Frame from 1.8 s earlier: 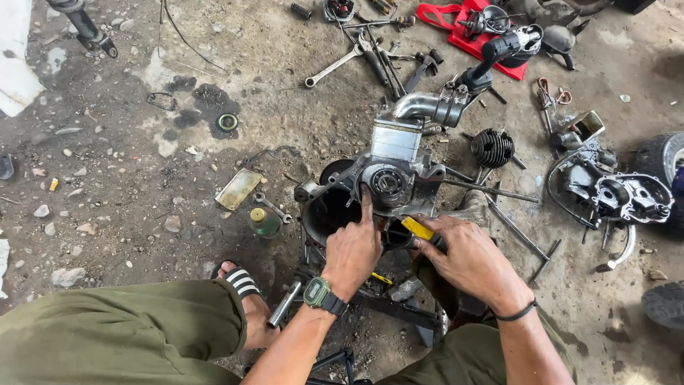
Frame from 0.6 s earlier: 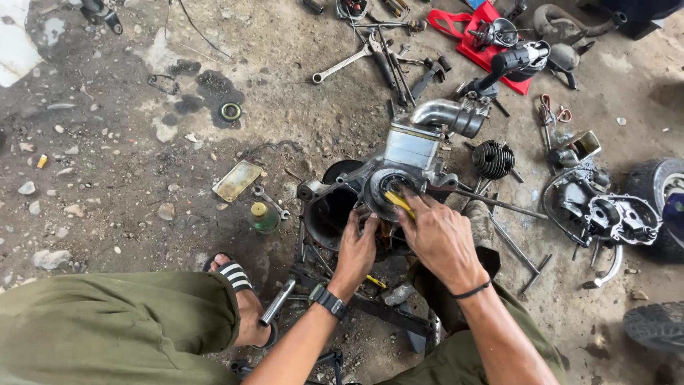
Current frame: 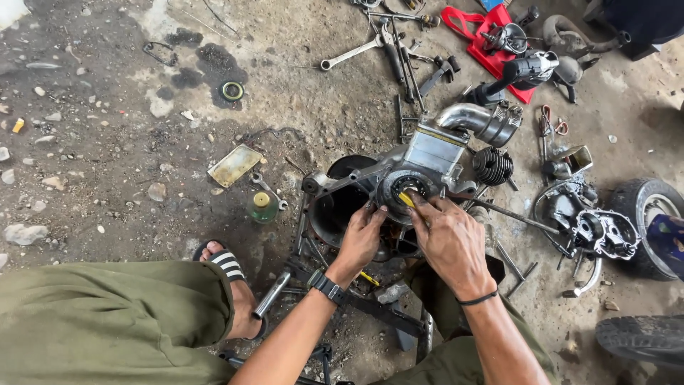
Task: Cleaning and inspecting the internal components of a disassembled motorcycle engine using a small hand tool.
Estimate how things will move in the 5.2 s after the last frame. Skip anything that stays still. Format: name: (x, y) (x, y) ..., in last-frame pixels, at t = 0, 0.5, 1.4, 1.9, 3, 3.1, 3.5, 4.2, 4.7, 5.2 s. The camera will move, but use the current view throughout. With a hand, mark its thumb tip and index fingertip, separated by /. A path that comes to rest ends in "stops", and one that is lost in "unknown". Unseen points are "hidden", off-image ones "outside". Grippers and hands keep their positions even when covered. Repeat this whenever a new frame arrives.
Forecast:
yellow utility knife: (410, 202) (405, 206) (410, 204) (418, 212) (390, 224) (390, 226) (392, 226) (397, 222) stops
left hand: (383, 211)/(395, 203) (383, 210)/(393, 204) (385, 209)/(395, 203) (370, 212)/(380, 199) (366, 200)/(376, 192) stops
right hand: (415, 211)/(415, 206) (408, 217)/(409, 211) (413, 209)/(414, 204) (418, 225)/(419, 210) (394, 212)/(395, 194) (394, 219)/(395, 202) (395, 220)/(397, 203) (394, 215)/(395, 197) (389, 225)/(389, 208) (382, 221)/(392, 211)

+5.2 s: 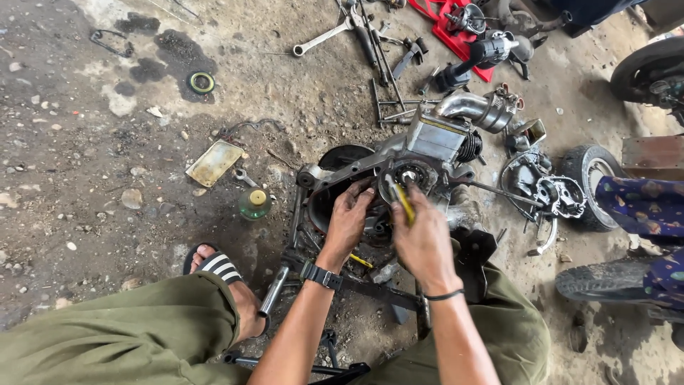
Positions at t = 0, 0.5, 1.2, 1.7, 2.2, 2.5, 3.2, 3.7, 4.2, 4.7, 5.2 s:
yellow utility knife: (406, 207) (415, 188) (414, 187) (410, 191) (413, 185) (412, 186) (410, 183) (410, 192) (409, 189) (424, 208) (404, 210)
right hand: (395, 209)/(399, 198) (421, 197)/(418, 193) (424, 194)/(416, 189) (423, 198)/(414, 191) (424, 193)/(414, 183) (428, 198)/(415, 187) (430, 195)/(417, 186) (425, 201)/(419, 201) (426, 201)/(414, 194) (417, 201)/(408, 197) (406, 197)/(403, 184)

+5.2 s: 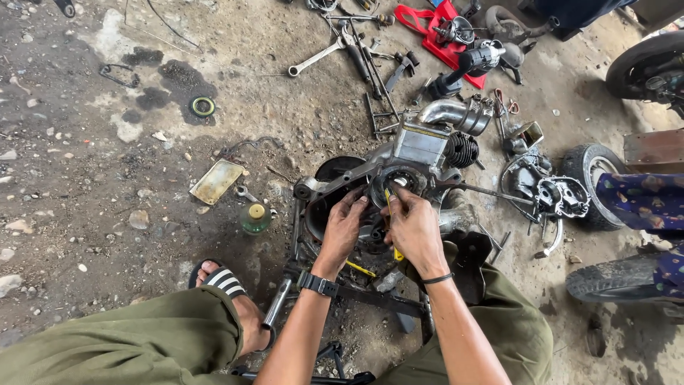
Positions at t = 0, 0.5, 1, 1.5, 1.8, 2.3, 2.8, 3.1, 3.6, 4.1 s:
yellow utility knife: (391, 214) (395, 209) (399, 213) (396, 214) (396, 217) (396, 212) (396, 211) (397, 208) (415, 221) (443, 219)
left hand: (363, 200)/(367, 188) (364, 202)/(369, 191) (362, 205)/(368, 193) (363, 202)/(369, 189) (364, 199)/(370, 187) (361, 200)/(367, 189) (360, 199)/(366, 188) (365, 198)/(372, 187) (371, 212)/(356, 220) (365, 198)/(386, 181)
right hand: (392, 201)/(389, 188) (395, 205)/(393, 196) (396, 204)/(397, 197) (394, 211)/(392, 204) (393, 211)/(390, 204) (398, 203)/(395, 194) (398, 204)/(395, 195) (397, 201)/(392, 193) (414, 214)/(408, 206) (440, 217)/(430, 202)

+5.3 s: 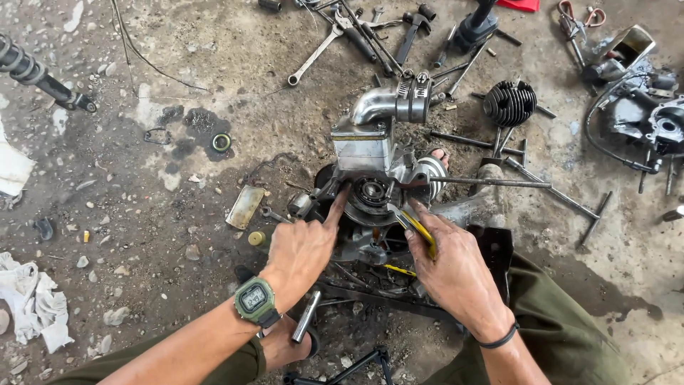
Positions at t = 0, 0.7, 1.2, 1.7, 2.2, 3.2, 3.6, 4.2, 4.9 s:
yellow utility knife: (418, 229) (418, 234) (389, 218) (362, 199) (379, 200) (370, 201) (370, 201) (364, 206) (361, 208)
engine crankcase with chrome intake pipe: (370, 182) (371, 181) (367, 185) (352, 180) (364, 177) stops
left hand: (323, 230)/(340, 186) (360, 246)/(356, 219) (338, 223)/(314, 184) (335, 223)/(313, 182) (338, 214)/(324, 179) stops
right hand: (409, 234)/(413, 202) (408, 236)/(407, 209) (387, 227)/(389, 210) (379, 211)/(373, 196) (398, 211)/(385, 200) (384, 211)/(382, 208) (389, 212)/(378, 204) (376, 212)/(370, 208) (379, 216)/(366, 208)

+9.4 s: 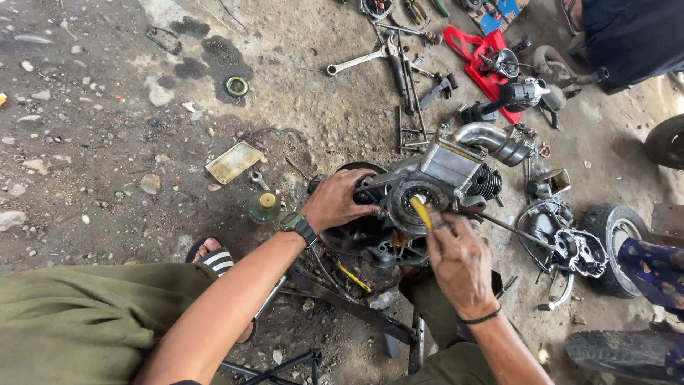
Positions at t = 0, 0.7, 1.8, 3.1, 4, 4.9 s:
yellow utility knife: (422, 213) (411, 222) (420, 213) (423, 210) (412, 217) (423, 225)
left hand: (383, 211)/(372, 176) (382, 211)/(373, 174) (382, 212)/(376, 174) (383, 210)/(375, 174) (382, 212)/(375, 173) (393, 236)/(377, 215)
right hand: (433, 231)/(432, 220) (418, 244)/(419, 238) (430, 230)/(430, 231) (429, 224)/(430, 223) (419, 236)/(417, 222) (433, 236)/(432, 230)

